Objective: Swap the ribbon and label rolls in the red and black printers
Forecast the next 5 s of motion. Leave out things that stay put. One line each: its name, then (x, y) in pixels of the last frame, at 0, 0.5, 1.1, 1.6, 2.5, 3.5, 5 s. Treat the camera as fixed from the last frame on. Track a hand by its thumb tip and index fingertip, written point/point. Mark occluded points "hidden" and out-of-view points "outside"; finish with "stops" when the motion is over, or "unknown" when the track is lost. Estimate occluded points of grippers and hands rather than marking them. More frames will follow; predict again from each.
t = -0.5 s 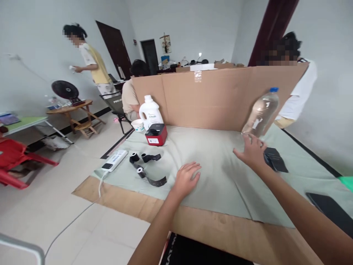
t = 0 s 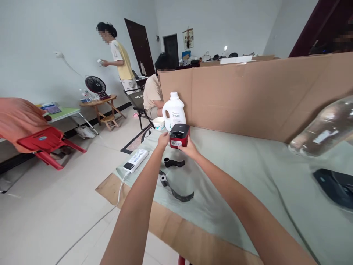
red printer with black lid: (179, 136) (204, 142) (252, 177) (250, 178) (244, 178) (244, 178) (249, 172)
left hand: (169, 135)/(170, 132) (195, 141)/(195, 136) (248, 184)/(239, 171) (246, 185)/(238, 171) (231, 182)/(234, 177) (236, 184)/(240, 177) unknown

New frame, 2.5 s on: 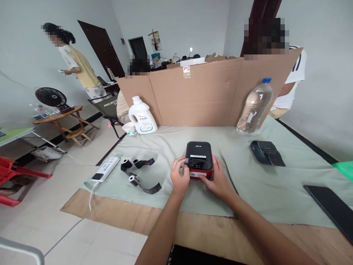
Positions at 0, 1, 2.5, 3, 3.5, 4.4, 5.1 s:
wide black ribbon roll: (133, 180) (133, 180) (133, 180) (133, 179) (182, 158) (199, 160) (201, 165)
black roll with white core: hidden hidden (142, 139) (145, 146) stops
right hand: (201, 174)/(212, 154) (217, 157)/(212, 147) (143, 141)/(143, 136) (127, 178)/(127, 175) (170, 150)/(175, 151) (198, 152)/(195, 152) (206, 135)/(204, 131)

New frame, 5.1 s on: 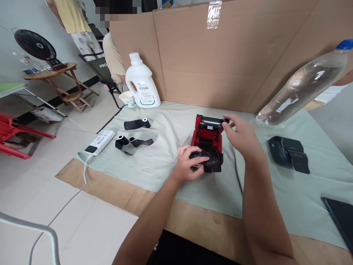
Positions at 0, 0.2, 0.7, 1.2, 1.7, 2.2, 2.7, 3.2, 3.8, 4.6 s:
black roll with white core: (145, 123) (145, 123) (145, 123) (145, 123) (145, 123) (145, 123) (145, 123) (144, 118) (137, 155) (140, 152)
left hand: (201, 164)/(207, 159) (197, 160)/(206, 161) (200, 166)/(202, 165) (199, 166)/(203, 165) (203, 165)/(199, 145) (205, 165)/(196, 142) (171, 135)/(173, 130) (142, 116)/(144, 113) (135, 156)/(135, 149) (140, 154)/(139, 147)
right hand: (224, 122)/(221, 117) (222, 125)/(218, 119) (224, 127)/(219, 133) (216, 136)/(221, 150) (214, 138)/(220, 153) (220, 135)/(226, 150) (231, 151)/(223, 144) (224, 151)/(218, 149) stops

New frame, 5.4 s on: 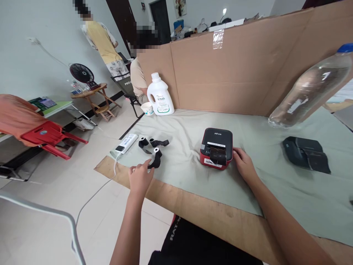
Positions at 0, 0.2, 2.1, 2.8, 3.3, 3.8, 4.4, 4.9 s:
small black printer: (303, 153) (303, 153) (303, 153) (244, 140) (208, 149) (209, 151) (210, 152) (210, 146)
left hand: (151, 168)/(151, 161) (148, 166)/(150, 161) (145, 117)/(146, 114) (212, 163)/(214, 154) (196, 153)/(204, 142) (194, 154)/(203, 145) (195, 152)/(203, 144) (201, 149)/(204, 141)
right hand: (232, 151)/(228, 149) (232, 151)/(228, 150) (204, 132)/(209, 120) (236, 147)/(259, 136) (202, 157)/(215, 139) (208, 147)/(219, 134) (220, 145)/(224, 140) (219, 143)/(216, 139)

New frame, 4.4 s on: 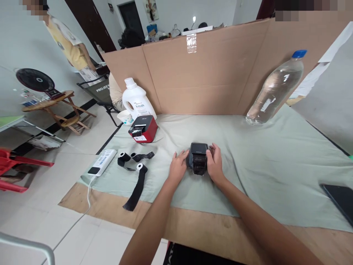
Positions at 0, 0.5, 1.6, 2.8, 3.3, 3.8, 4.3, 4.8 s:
black roll with white core: (141, 169) (141, 169) (141, 169) (171, 148) (187, 150) (195, 144) (198, 146) (198, 149)
white label roll with black strip: hidden (198, 153) (158, 150) (155, 155) stops
left hand: (183, 160)/(190, 149) (189, 156)/(191, 147) (190, 157)/(191, 150) unknown
right hand: (207, 150)/(210, 143) (206, 147)/(202, 143) (152, 144)/(157, 143) (173, 152)/(174, 145) (189, 152)/(185, 146) (198, 145)/(193, 141) (201, 145)/(198, 142) (204, 139)/(202, 133)

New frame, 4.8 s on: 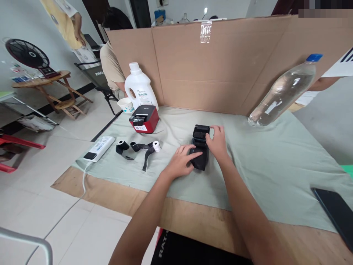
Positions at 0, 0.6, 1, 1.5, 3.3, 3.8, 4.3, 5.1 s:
small black printer: (200, 146) (198, 153) (199, 153) (198, 153) (277, 155) stops
red printer with black lid: (144, 119) (144, 119) (144, 119) (144, 119) (146, 118) (204, 144) (201, 146) (201, 147)
left hand: (191, 163)/(202, 154) (190, 161)/(198, 161) (189, 163)/(198, 164) (193, 162)/(199, 161) (135, 118)/(138, 123) (190, 145)/(193, 138) (189, 149)/(190, 141) (185, 149)/(191, 148)
right hand: (207, 135)/(205, 129) (207, 146)/(201, 144) (200, 147)/(202, 140) (190, 151)/(200, 138) (142, 127)/(149, 115) (201, 159)/(208, 141) (200, 160)/(208, 143) (216, 160)/(216, 142)

